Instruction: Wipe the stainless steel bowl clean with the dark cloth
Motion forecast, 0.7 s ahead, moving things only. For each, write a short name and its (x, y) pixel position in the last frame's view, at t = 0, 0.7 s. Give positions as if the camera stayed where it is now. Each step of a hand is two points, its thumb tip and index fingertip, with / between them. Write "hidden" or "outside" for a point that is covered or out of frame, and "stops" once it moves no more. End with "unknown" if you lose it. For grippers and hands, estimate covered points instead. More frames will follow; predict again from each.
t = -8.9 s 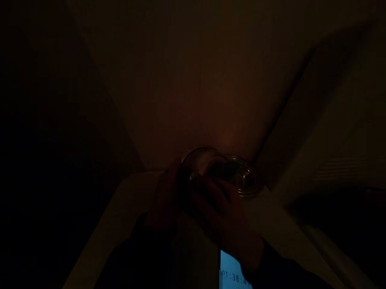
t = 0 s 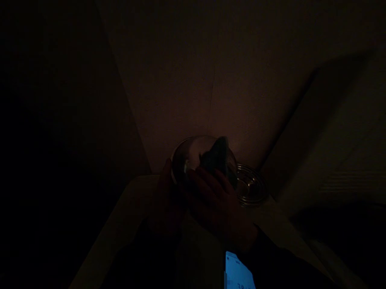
dark green cloth: (217, 161) (217, 147)
right hand: (194, 199)/(179, 189) (194, 188)/(183, 171)

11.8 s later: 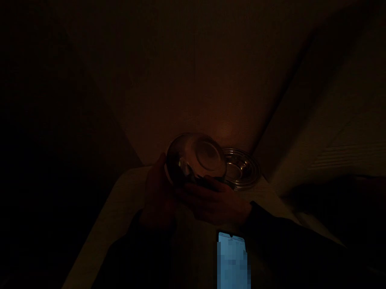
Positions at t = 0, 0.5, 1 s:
left hand: (161, 149)/(178, 150) (163, 151)/(172, 150) (170, 150)/(185, 154)
right hand: (199, 203)/(188, 199) (201, 196)/(191, 193) (194, 194)/(181, 179)

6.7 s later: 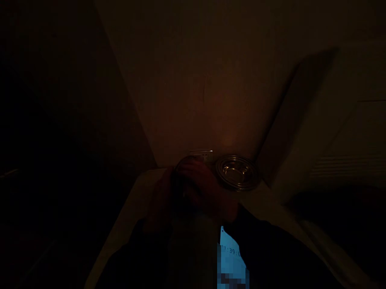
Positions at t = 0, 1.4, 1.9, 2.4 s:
stainless steel bowl: (186, 189) (175, 210) stops
dark green cloth: hidden hidden (198, 221) (188, 227)
left hand: (170, 170)/(181, 173) (210, 216)/(203, 203) (165, 198)/(181, 194) (165, 232)/(178, 205)

